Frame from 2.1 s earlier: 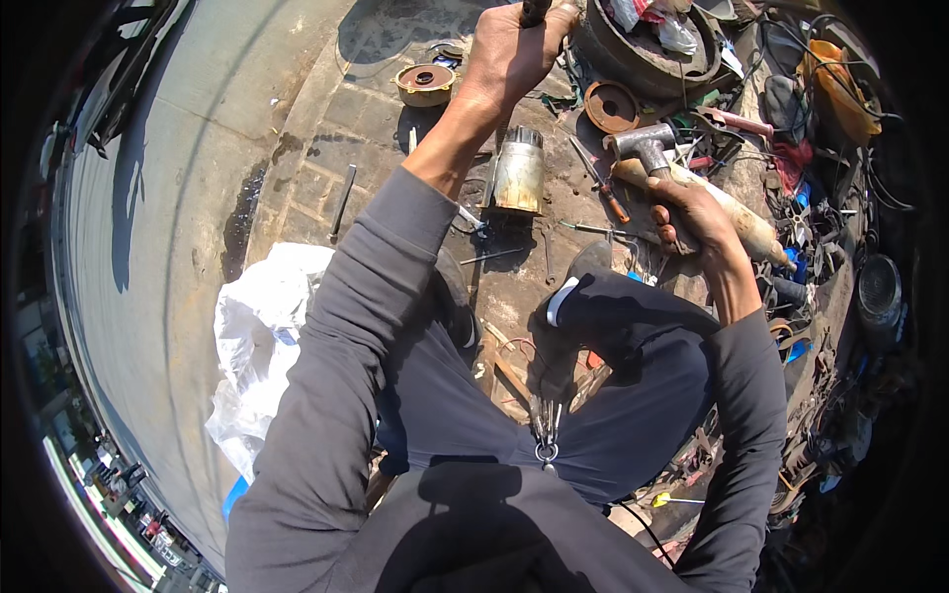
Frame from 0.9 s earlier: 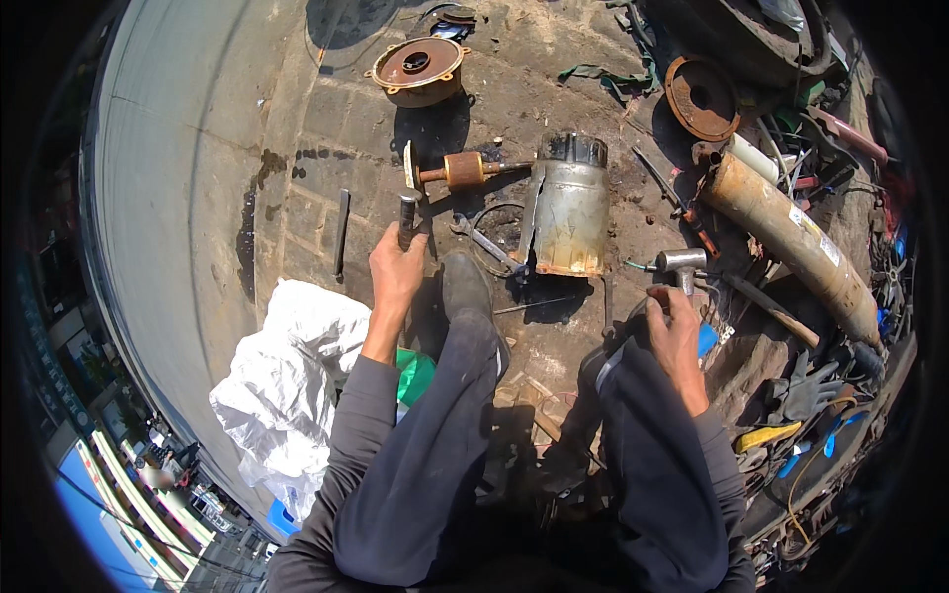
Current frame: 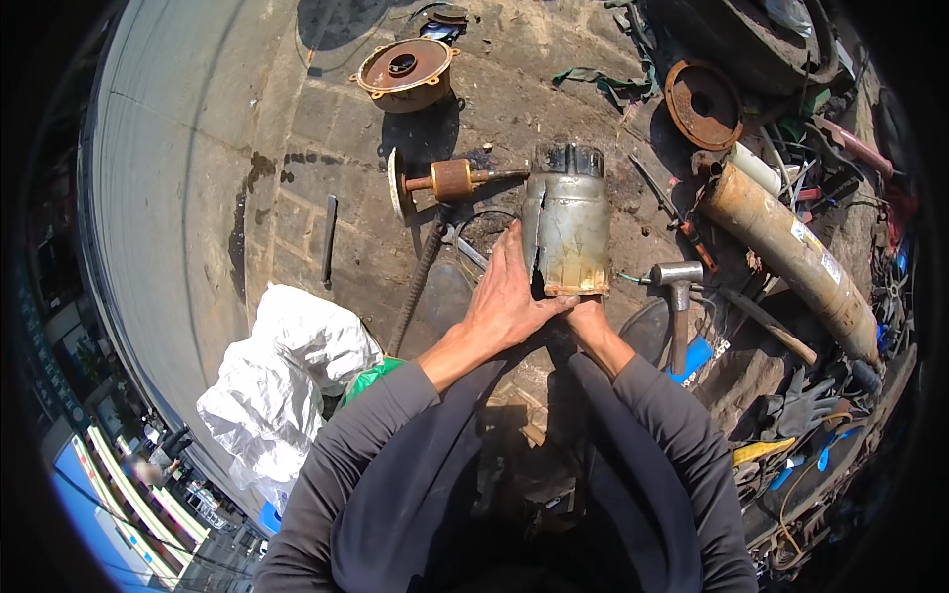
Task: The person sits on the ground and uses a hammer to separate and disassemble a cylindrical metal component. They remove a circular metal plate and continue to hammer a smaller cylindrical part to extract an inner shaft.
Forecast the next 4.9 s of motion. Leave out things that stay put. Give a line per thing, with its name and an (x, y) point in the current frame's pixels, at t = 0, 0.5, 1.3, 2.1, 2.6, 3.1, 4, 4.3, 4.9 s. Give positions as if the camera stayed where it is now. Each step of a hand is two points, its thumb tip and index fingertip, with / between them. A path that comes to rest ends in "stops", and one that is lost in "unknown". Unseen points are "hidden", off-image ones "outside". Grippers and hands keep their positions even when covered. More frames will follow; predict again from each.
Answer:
cracked cylindrical motor housing: (568, 222) (576, 225) (593, 226) (596, 238) (595, 239) (597, 255) (596, 249) (613, 227) (629, 203)
rusty stator with copper windings: hidden hidden hidden (591, 304) (578, 311) (569, 326) (581, 325) stops
left hand: (571, 304)/(512, 222) (546, 290)/(516, 211) (549, 294)/(533, 219) (566, 293)/(533, 222) (570, 294)/(532, 218) (558, 320)/(533, 221) (549, 315)/(536, 232) (558, 283)/(543, 219) (558, 202)/(546, 192)
right hand: (552, 284)/(548, 268) (558, 273)/(556, 259) (573, 291)/(569, 287) (560, 315)/(556, 313) (551, 340)/(550, 332) (552, 338)/(543, 331) (609, 333)/(629, 306) (635, 298)/(641, 285) (670, 218)/(688, 208)

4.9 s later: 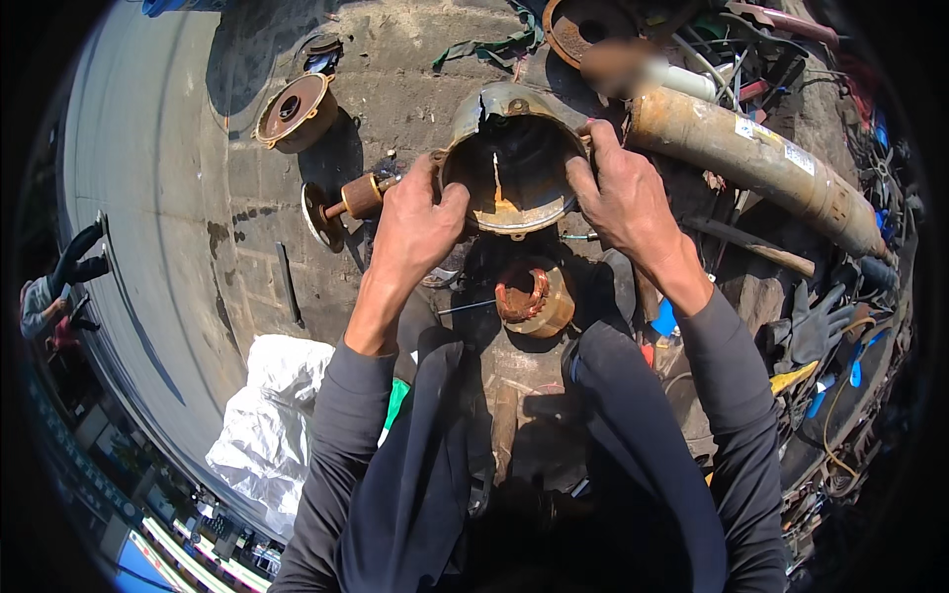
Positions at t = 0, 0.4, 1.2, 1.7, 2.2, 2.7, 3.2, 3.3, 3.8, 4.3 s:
cracked cylindrical motor housing: (512, 160) (498, 145) (485, 143) (474, 123) (451, 91) (441, 84) (437, 91) stops
broken black round cover: (322, 56) (322, 56) (322, 56) (322, 56) (322, 56) (322, 56) (322, 56) (322, 56) (326, 55) (303, 31)
left hand: (451, 185)/(443, 179) (440, 164)/(435, 153) (429, 168)/(428, 155) (399, 211)/(404, 202) (369, 271)/(368, 272) (330, 268)/(330, 265) (279, 65)/(264, 64) (300, 58)/(279, 54) (315, 67)/(298, 56) (293, 37)/(276, 34)
right hand: (576, 161)/(594, 143) (562, 124)/(581, 114) (553, 126)/(568, 110) (544, 105)/(560, 94) (518, 81)/(536, 88) (517, 79)/(526, 83) (510, 85)/(523, 78) stops

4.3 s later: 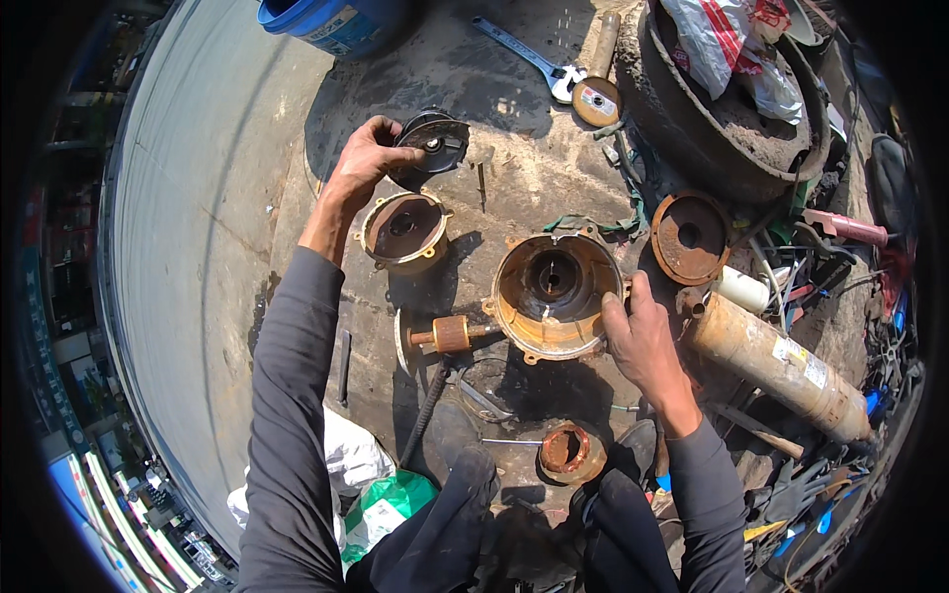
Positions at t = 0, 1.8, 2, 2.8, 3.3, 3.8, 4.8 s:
bowl-shaped metal end cap with lugs: (405, 233) (405, 233) (405, 233) (405, 233) (405, 233) (406, 232) (484, 431)
rusty circular plate with center hub: (403, 227) (403, 227) (403, 227) (403, 227) (403, 227) (403, 226) (487, 441)
broken black round cover: (432, 145) (559, 286) stops
small dark metal shard: (480, 154) (493, 151) (522, 261) hidden hidden hidden hidden
left hand: (422, 152)/(403, 135) (493, 167)/(489, 156) (521, 272)/(520, 245) (413, 378)/(414, 368) (382, 360)/(382, 352) (404, 231)/(409, 236) (467, 427)/(457, 372)
right hand: (611, 300)/(625, 291) (602, 299)/(622, 282) (602, 295)/(622, 278) (640, 340)/(642, 321) (608, 401)/(608, 389) (588, 405)/(590, 391) (503, 444)/(503, 417)

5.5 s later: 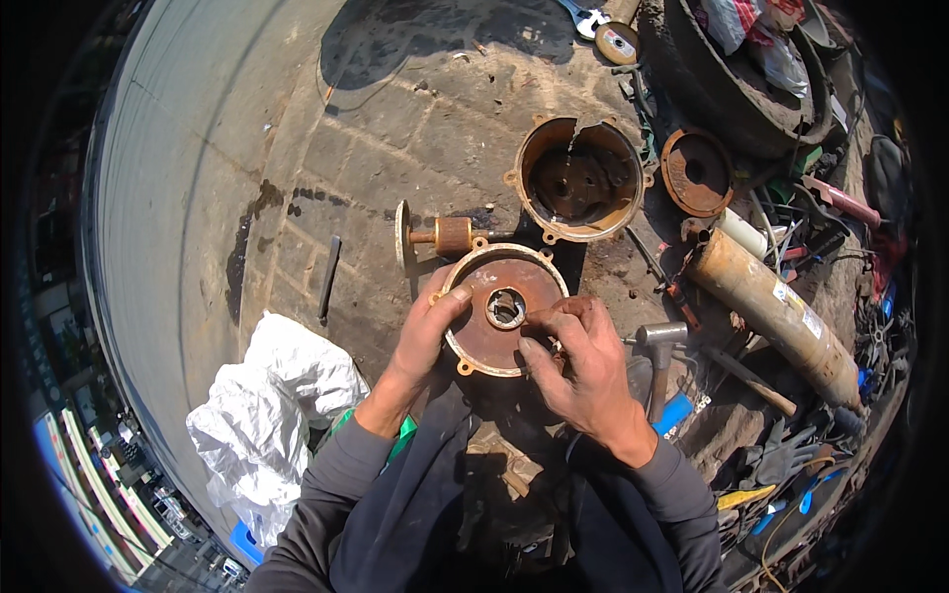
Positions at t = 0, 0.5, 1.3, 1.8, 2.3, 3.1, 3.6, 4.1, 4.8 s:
bowl-shaped metal end cap with lugs: (503, 310) (503, 298) (584, 167) (594, 176) (600, 213) (595, 172) (606, 171) stops
rusty circular plate with center hub: (504, 308) (497, 298) (583, 166) (595, 172) (599, 205) (604, 166) (620, 163) (616, 165) (609, 170)
left hand: (464, 291)/(479, 266) (435, 295)/(464, 253) (511, 155)/(508, 145) (527, 154)/(524, 134) (538, 138)/(537, 111) (550, 193)/(538, 148) (575, 197)/(528, 148) (559, 136)/(557, 120) (531, 132)/(546, 111)
right hand: (529, 350)/(540, 318) (542, 382)/(612, 279) (616, 235)/(651, 174) (653, 174)/(667, 131) (660, 167)/(663, 114) (666, 132)/(656, 113) (684, 134)/(669, 118) (703, 161)/(693, 132) (655, 386)/(655, 385)

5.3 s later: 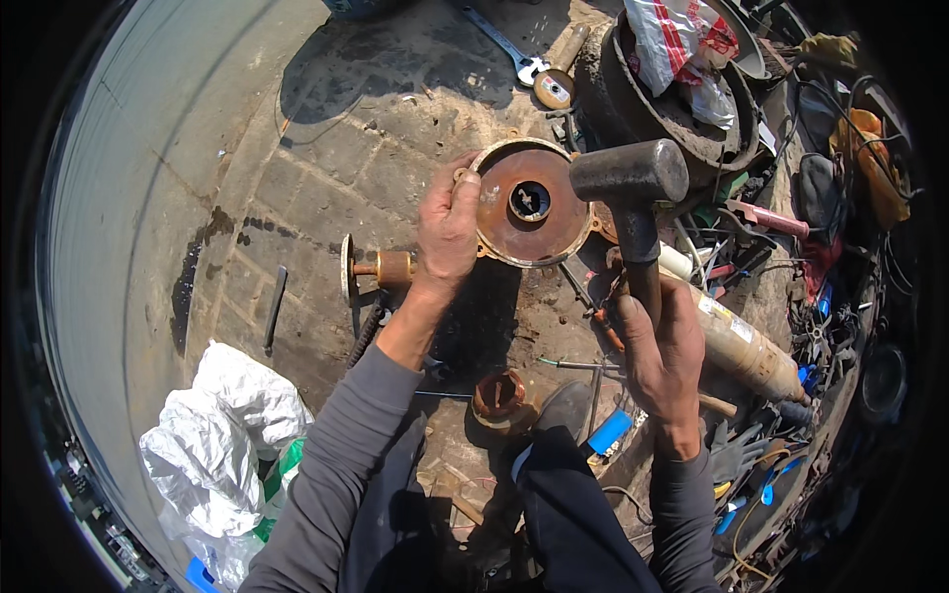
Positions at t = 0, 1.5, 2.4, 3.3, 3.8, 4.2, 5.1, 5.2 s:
steel hammer with wooden handle: (635, 222) (572, 353) stops
bowl-shaped metal end cap with lugs: (528, 202) (523, 200) (536, 205) (540, 205) (462, 281) (481, 261) (438, 298) (431, 295)
rusty circular plate with center hub: (529, 202) (523, 194) (535, 198) (542, 201) (469, 270) (492, 260) (548, 255) (556, 248)
left hand: (469, 176)/(481, 157) (487, 192)/(495, 159) (499, 196)/(504, 150) (505, 205)/(507, 146) (409, 252)/(462, 243) (446, 269)/(448, 240) (388, 309)/(406, 289) (382, 313)/(401, 294)
right hand: (624, 307)/(643, 282) (537, 199)/(555, 184) (544, 209)/(565, 196) (540, 232)/(563, 194) (483, 295)/(495, 253) (486, 276)/(502, 257) (588, 241)/(572, 242) (585, 226)/(585, 259)

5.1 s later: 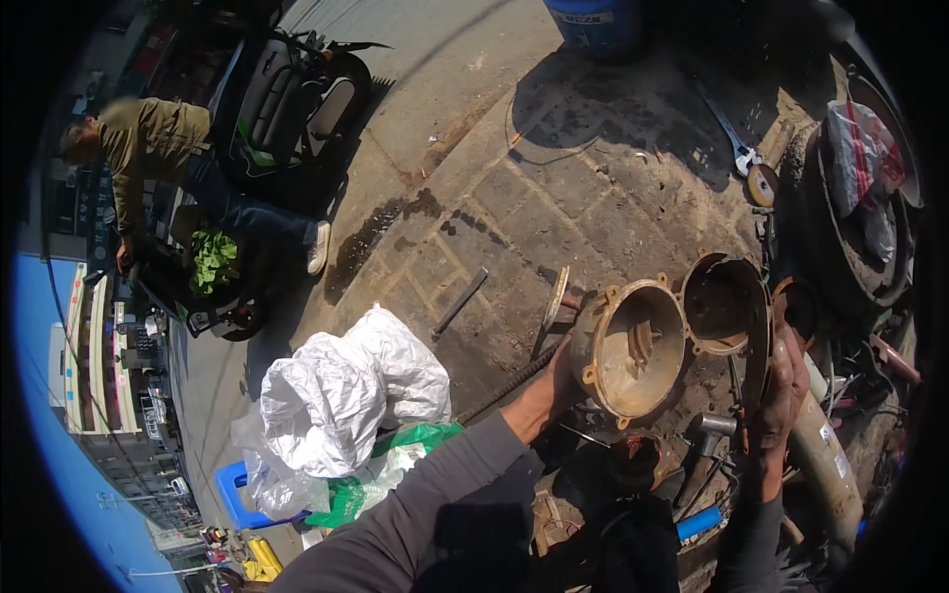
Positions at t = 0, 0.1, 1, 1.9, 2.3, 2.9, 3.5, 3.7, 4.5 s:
bowl-shaped metal end cap with lugs: (630, 351) (624, 347) (565, 322) (615, 345) (595, 340) (619, 367) (617, 354) (605, 350) (591, 338)
rusty circular plate with center hub: (761, 353) (767, 349) (744, 377) (732, 382) (732, 382) (732, 382) (732, 382) (732, 382) (764, 337)
curved metal fragment: (641, 344) (634, 337) (588, 317) (626, 338) (612, 337) (641, 365) (720, 308) hidden hidden
left hand: (586, 346)/(605, 333) (577, 347)/(598, 336) (554, 323)/(572, 314) (589, 330)/(610, 317) (585, 328)/(610, 316) (594, 333)/(622, 324) (586, 335)/(612, 320) (560, 330)/(581, 319) (552, 333)/(568, 323)
right hand: (779, 348)/(763, 343) (779, 334)/(767, 361) (740, 377)/(750, 377) (682, 446)/(680, 436) (763, 361)/(794, 343) (639, 379)/(666, 368) (739, 326)/(749, 331) (766, 350)/(768, 356) (760, 355)/(785, 335)

